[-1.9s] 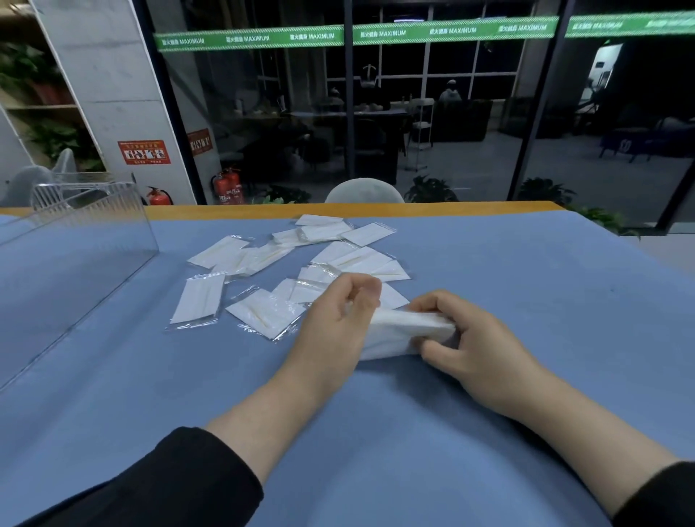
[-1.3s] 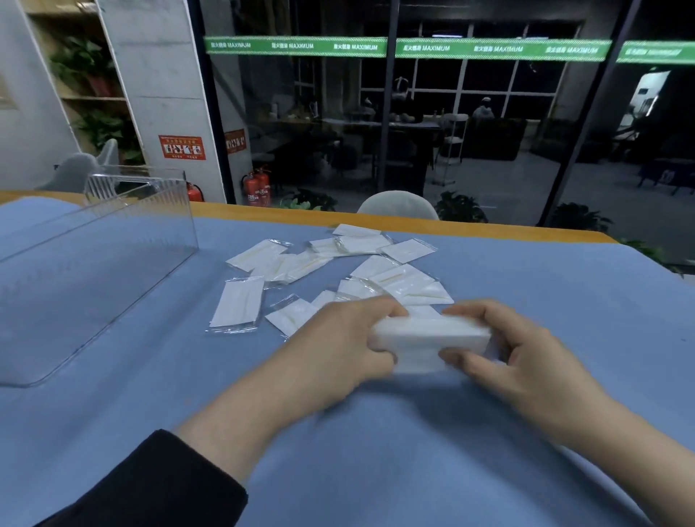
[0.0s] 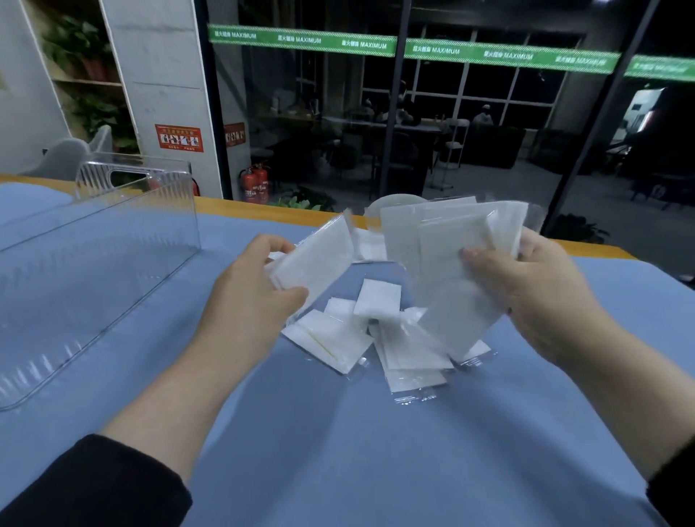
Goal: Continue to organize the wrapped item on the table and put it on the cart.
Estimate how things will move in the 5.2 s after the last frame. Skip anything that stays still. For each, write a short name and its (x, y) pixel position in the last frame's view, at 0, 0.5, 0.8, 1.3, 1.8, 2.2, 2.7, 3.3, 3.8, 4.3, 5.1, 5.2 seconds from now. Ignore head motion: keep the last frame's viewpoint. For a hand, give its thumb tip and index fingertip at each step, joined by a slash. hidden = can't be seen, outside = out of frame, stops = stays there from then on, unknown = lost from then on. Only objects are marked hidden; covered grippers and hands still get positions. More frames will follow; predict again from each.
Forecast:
stack of wrapped white napkins: (315, 261) (358, 312) (369, 329) (390, 347) (418, 351) (419, 369) (411, 376) (421, 350) (355, 276) (362, 281) (345, 260) (356, 270)
bunch of wrapped white napkins: (456, 261) (463, 326) (485, 314) (442, 333) hidden hidden hidden hidden hidden hidden hidden hidden
small bunch of wrapped white napkins: (418, 346) (418, 346) (418, 346) (418, 346) (418, 346) (418, 346) (418, 346) (418, 346) (415, 345) (407, 348) (457, 327) (452, 352)
left hand: (301, 288)/(298, 251) (351, 328)/(357, 279) (369, 337)/(372, 293) (411, 369)/(410, 308) (435, 389)/(421, 306) (402, 314)/(411, 332) (362, 308)/(380, 321) (384, 363)/(400, 342) (331, 301)/(330, 275) (334, 304)/(337, 281) (326, 288)/(321, 253) (340, 298)/(338, 261)
right hand: (467, 250)/(457, 243) (480, 334)/(468, 315) (498, 321)/(487, 305) (450, 339)/(441, 319) (440, 358)/(431, 299) (421, 392)/(418, 314) (417, 387)/(420, 326) (446, 357)/(446, 303) (376, 377)/(426, 309) (399, 349)/(425, 338) (485, 317)/(473, 319) (479, 333)/(458, 332)

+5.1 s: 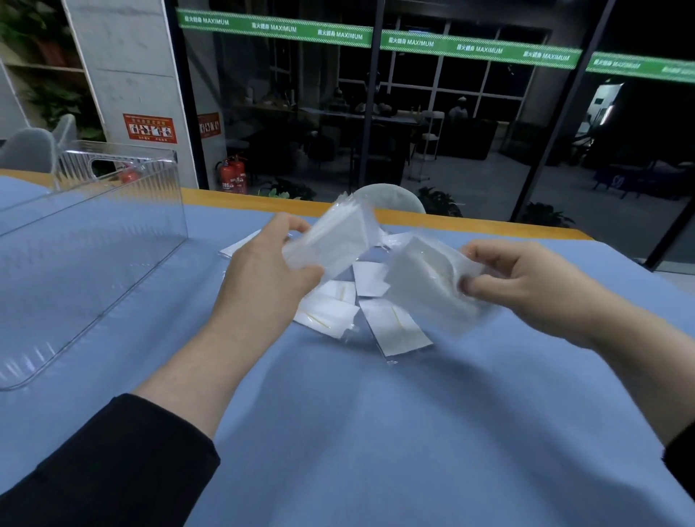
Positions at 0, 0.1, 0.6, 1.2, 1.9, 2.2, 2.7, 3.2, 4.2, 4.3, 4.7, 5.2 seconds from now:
stack of wrapped white napkins: (335, 239) (345, 248) (367, 296) (393, 331) (364, 316) (373, 311) (393, 340) (418, 332) (429, 349) (439, 337) outside hidden
small bunch of wrapped white napkins: (434, 283) (427, 301) (409, 335) hidden hidden hidden hidden hidden hidden hidden hidden hidden
wrapped napkin with toothpick: hidden hidden (378, 390) (382, 436) (382, 436) (388, 428) (403, 381) hidden hidden hidden hidden hidden
left hand: (317, 265)/(312, 233) (330, 274)/(328, 240) (358, 316)/(363, 278) (410, 344)/(403, 311) (343, 332)/(354, 299) (350, 323)/(357, 287) (416, 302)/(410, 304) (385, 359)/(417, 306) (400, 273)/(408, 295) (448, 321)/(419, 285) outside unknown
right hand: (458, 284)/(448, 285) (453, 298)/(436, 296) (406, 369)/(401, 313) (405, 360)/(421, 273) (410, 415)/(418, 378) (415, 381)/(432, 381) (438, 330)/(446, 339) (426, 360)/(438, 288) (439, 359)/(433, 327) (457, 350)/(454, 323) outside unknown

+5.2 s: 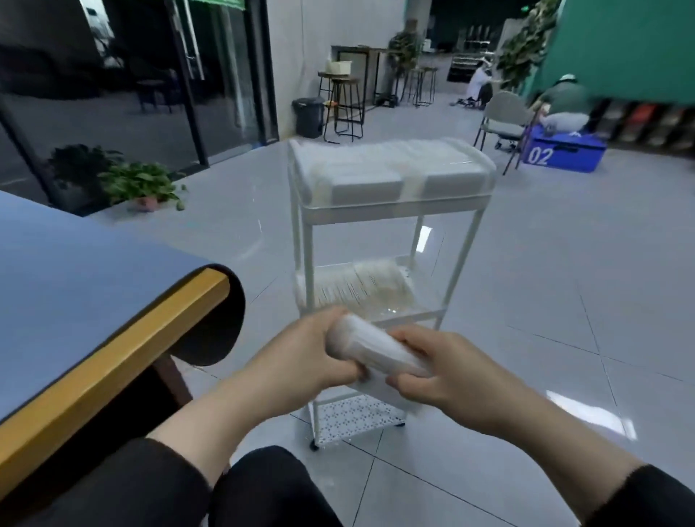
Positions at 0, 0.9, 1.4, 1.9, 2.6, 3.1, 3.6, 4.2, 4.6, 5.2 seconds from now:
stack of wrapped white napkins: (377, 353) (414, 251) (406, 269) (409, 270) (409, 267) hidden hidden hidden hidden hidden
left hand: (357, 374)/(362, 341) (384, 282)/(388, 269) (407, 290)/(395, 266) (413, 288)/(396, 264) (401, 274)/(392, 259) (326, 279)/(329, 265) unknown
right hand: (391, 379)/(373, 355) (428, 266)/(428, 264) (407, 275)/(412, 284) (420, 268)/(416, 283) (420, 264)/(422, 262) (345, 274)/(331, 272) unknown

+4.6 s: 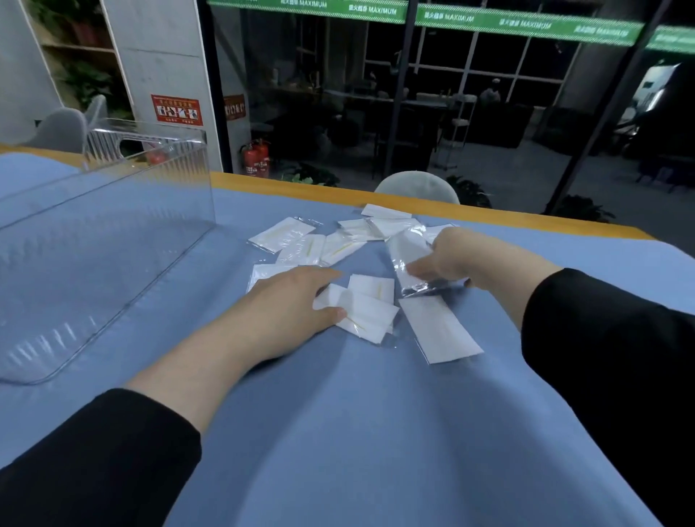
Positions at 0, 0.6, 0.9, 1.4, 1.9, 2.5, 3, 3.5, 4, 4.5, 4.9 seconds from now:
stack of wrapped napkin packets: (415, 259) (421, 291) (454, 260) (381, 285) (409, 285) (407, 270) (376, 279) (327, 238) (297, 236) (310, 232) (302, 254)
wrapped white napkin packet: (440, 328) (441, 333) (468, 298) hidden hidden hidden hidden hidden hidden hidden hidden
wrapped white napkin packet: (362, 314) (362, 314) (362, 315) (339, 289) hidden hidden hidden hidden hidden hidden hidden
wrapped white napkin packet: (269, 276) (269, 276) (269, 276) (272, 284) (274, 291) (303, 262) hidden hidden hidden hidden hidden
wrapped white napkin packet: (447, 235) (447, 235) (447, 235) (447, 235) (447, 235) (447, 235) (447, 235) (434, 235) (420, 236) (324, 219) hidden
few wrapped white napkins: (396, 228) (396, 228) (396, 228) (396, 228) (396, 228) (396, 228) (396, 228) (396, 228) (396, 228) (386, 228) (377, 229)
left hand: (345, 304)/(340, 274) (345, 304)/(353, 261) (318, 288)/(327, 262) (334, 256)/(332, 230) (276, 281)/(221, 285) (298, 243)/(296, 257) (376, 261)/(382, 262) (315, 255)/(311, 265) (299, 238)/(300, 226) (315, 233)/(319, 222) (306, 259)/(293, 216)
right hand: (409, 270)/(439, 272) (424, 332)/(448, 318) (444, 271)/(456, 272) (370, 295)/(368, 280) (400, 283)/(402, 251) (403, 268)/(402, 249) (377, 263)/(372, 241) (423, 239)/(438, 224) (446, 236)/(442, 243) (366, 186)/(360, 193) (382, 240)/(378, 210)

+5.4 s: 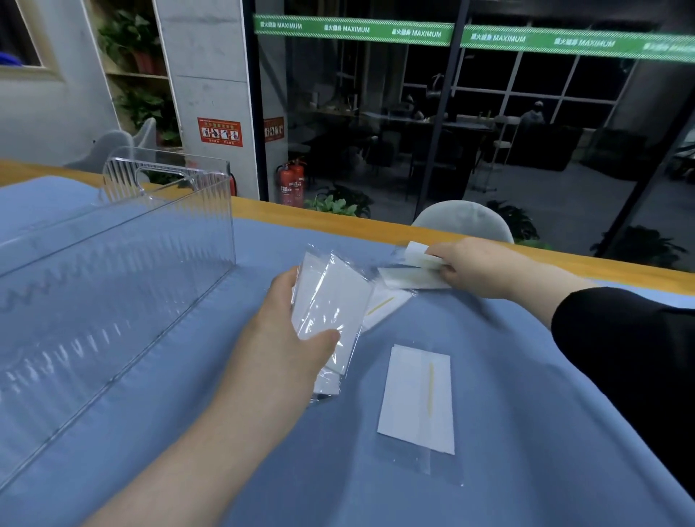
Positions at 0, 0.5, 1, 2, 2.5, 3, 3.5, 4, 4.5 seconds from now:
stack of wrapped napkin packets: (329, 321) (304, 294) (296, 312) (345, 362) (359, 351) (323, 286) (315, 286) (339, 320) (344, 309)
few wrapped white napkins: (421, 259) (411, 250) (427, 288) hidden hidden hidden hidden hidden hidden
pair of wrapped white napkins: (441, 266) (441, 266) (441, 266) (441, 266) (441, 266) (422, 272) (407, 247) (360, 343) hidden
left hand: (332, 325)/(319, 269) (304, 285)/(310, 275) (286, 274)/(299, 284) (293, 278)/(324, 303) (342, 363)/(345, 344) (294, 307)/(300, 295) (291, 305)/(292, 288) (294, 313)/(319, 299) (311, 330)/(322, 298)
right hand: (444, 268)/(435, 268) (418, 278)/(406, 259) (410, 270)/(411, 265) (345, 367)/(345, 313) (364, 365)/(362, 332) (420, 292)/(426, 251) (451, 248)/(443, 259) (381, 331)/(378, 281) (405, 313)/(414, 285)

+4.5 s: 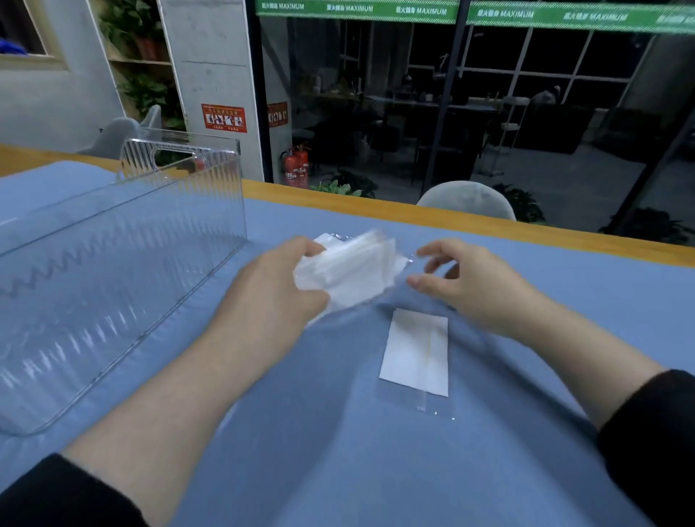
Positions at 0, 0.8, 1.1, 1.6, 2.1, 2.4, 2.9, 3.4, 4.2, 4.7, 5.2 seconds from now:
stack of wrapped napkin packets: (347, 272) (327, 277) (354, 282) (305, 263) (264, 226) (265, 227) (270, 227) (280, 226) (285, 228) (284, 230) (546, 304)
wrapped napkin with toothpick: (416, 353) (376, 296) (376, 276) hidden hidden hidden hidden hidden hidden hidden hidden
wrapped white napkin packet: (319, 248) (319, 248) (319, 248) (319, 248) (319, 248) (317, 254) (324, 245) (333, 283) (371, 279) (372, 269) (682, 386)
few wrapped white napkins: (362, 272) (362, 272) (362, 272) (362, 272) (362, 272) (362, 272) (362, 272) (362, 272) (375, 277) (373, 271) outside
left hand: (319, 291)/(328, 261) (324, 282)/(329, 265) (362, 305)/(345, 272) (276, 290)/(286, 271) (239, 255)/(246, 234) (237, 255)/(247, 233) (243, 253)/(252, 232) (251, 252)/(263, 231) (258, 254)/(270, 232) (266, 258)/(263, 222) (510, 325)/(527, 284)
right hand: (405, 277)/(413, 253) (409, 264)/(421, 271) (401, 273)/(407, 280) (360, 298)/(371, 247) (334, 289)/(325, 243) (332, 241)/(356, 218) (350, 214)/(342, 221) (336, 266)/(342, 248) (387, 266)/(397, 258) (402, 244)/(416, 245) outside

